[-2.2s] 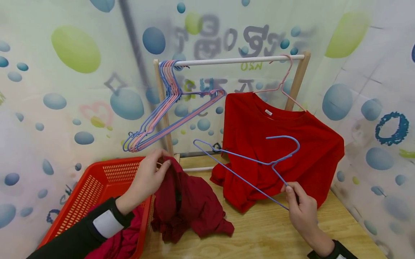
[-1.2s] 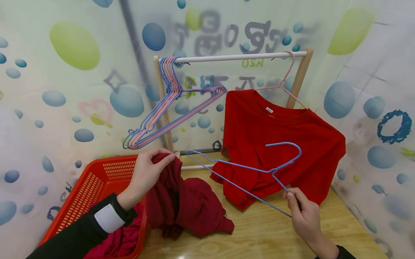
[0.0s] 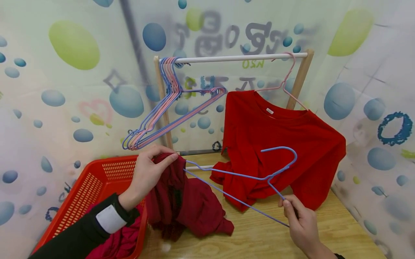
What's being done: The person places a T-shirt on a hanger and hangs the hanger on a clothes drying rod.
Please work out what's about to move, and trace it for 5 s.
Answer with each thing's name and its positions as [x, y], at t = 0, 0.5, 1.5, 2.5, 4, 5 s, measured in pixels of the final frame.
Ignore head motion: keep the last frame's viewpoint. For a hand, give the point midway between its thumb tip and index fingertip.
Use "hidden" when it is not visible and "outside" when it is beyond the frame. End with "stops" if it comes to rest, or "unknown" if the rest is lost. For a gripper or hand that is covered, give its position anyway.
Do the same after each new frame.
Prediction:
blue wire hanger: [268, 178] [263, 180] [258, 179] [259, 179] [257, 177] [245, 177]
maroon printed T-shirt: [185, 200] [187, 204] [189, 208] stops
left hand: [182, 154] [186, 164] [192, 179] [192, 170] [189, 174] [195, 180]
right hand: [288, 204] [282, 202] [280, 200] [281, 198] [278, 198] [268, 195]

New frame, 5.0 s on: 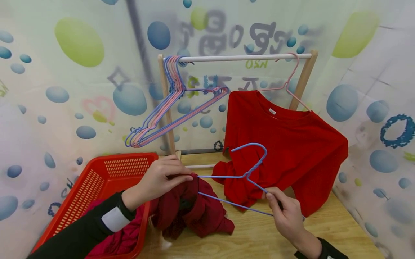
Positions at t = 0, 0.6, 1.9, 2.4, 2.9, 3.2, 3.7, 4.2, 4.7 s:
blue wire hanger: [247, 176] [231, 175] [216, 166] [202, 146] [197, 143] [188, 139] [180, 134] [177, 138] [182, 145]
maroon printed T-shirt: [191, 205] [191, 206] [192, 206] [186, 198] [184, 194] [188, 191] [200, 187] [205, 185] [211, 185]
left hand: [198, 178] [203, 179] [209, 171] [199, 155] [194, 155] [187, 152] [181, 149] [179, 153] [181, 159]
right hand: [270, 195] [258, 195] [246, 183] [208, 212] [213, 193] [229, 185] [252, 162] [264, 150] [279, 147]

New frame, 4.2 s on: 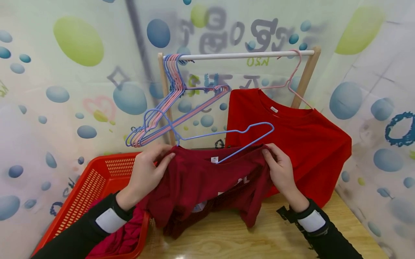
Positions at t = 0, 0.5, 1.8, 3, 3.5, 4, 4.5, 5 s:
blue wire hanger: [178, 137] [183, 145] [197, 158] [203, 160] [209, 160] [215, 162] [218, 162] [233, 157]
maroon printed T-shirt: [206, 185] [212, 186] [211, 194] [209, 199] [212, 199] [218, 199] [219, 201] [223, 197]
left hand: [179, 153] [182, 159] [193, 167] [198, 169] [205, 167] [210, 169] [212, 169] [193, 165]
right hand: [266, 149] [281, 147] [272, 162] [248, 167] [246, 165] [240, 168] [237, 168] [252, 166]

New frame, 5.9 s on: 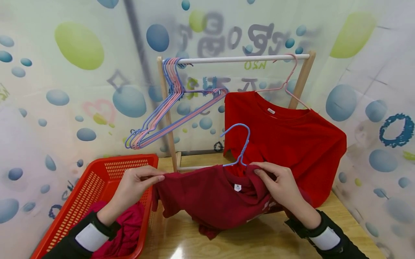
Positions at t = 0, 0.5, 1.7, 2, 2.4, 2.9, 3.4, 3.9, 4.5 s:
blue wire hanger: [240, 160] [244, 159] [224, 164] [220, 165] [209, 158] [204, 156] stops
left hand: [169, 177] [158, 171] [189, 181] [187, 181] [179, 179] stops
right hand: [257, 168] [260, 167] [243, 171] [245, 173] [258, 175] [285, 179] [299, 172] [291, 179] [300, 179]

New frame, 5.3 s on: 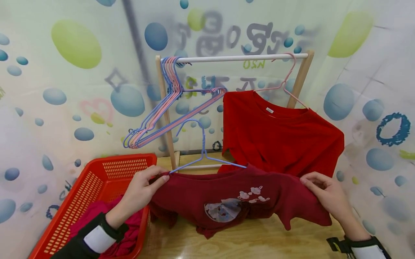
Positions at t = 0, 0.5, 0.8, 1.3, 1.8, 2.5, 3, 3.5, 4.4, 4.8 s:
blue wire hanger: [204, 155] [208, 154] [205, 153] [214, 160] [220, 161] [255, 150] [259, 155] [238, 158] [220, 151] [216, 150]
left hand: [175, 177] [178, 176] [176, 175] [182, 178] [190, 177] [167, 179] [163, 180] [186, 170] [179, 172] [176, 172]
right hand: [307, 180] [295, 187] [300, 191] [291, 182] [266, 178] [294, 172] [297, 175] [281, 175] [291, 179] [303, 188]

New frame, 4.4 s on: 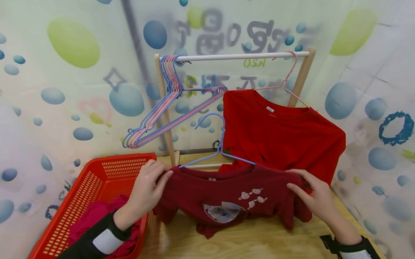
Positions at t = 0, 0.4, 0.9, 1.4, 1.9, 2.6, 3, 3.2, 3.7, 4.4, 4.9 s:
blue wire hanger: [220, 151] [216, 150] [228, 159] [231, 155] [258, 132] [272, 105] [279, 91] [282, 87] [275, 81] [269, 83] [265, 87]
maroon printed T-shirt: [228, 198] [229, 197] [231, 203] [232, 200] [243, 183] [256, 162] [258, 152] [260, 149] [259, 146] [258, 148] [257, 150]
left hand: [178, 172] [175, 172] [183, 176] [184, 168] [165, 167] [152, 171] [148, 174] [145, 177] [141, 181] [137, 181] [137, 181]
right hand: [292, 179] [304, 188] [281, 190] [284, 188] [304, 173] [312, 147] [316, 133] [317, 127] [314, 117] [309, 115] [305, 120]

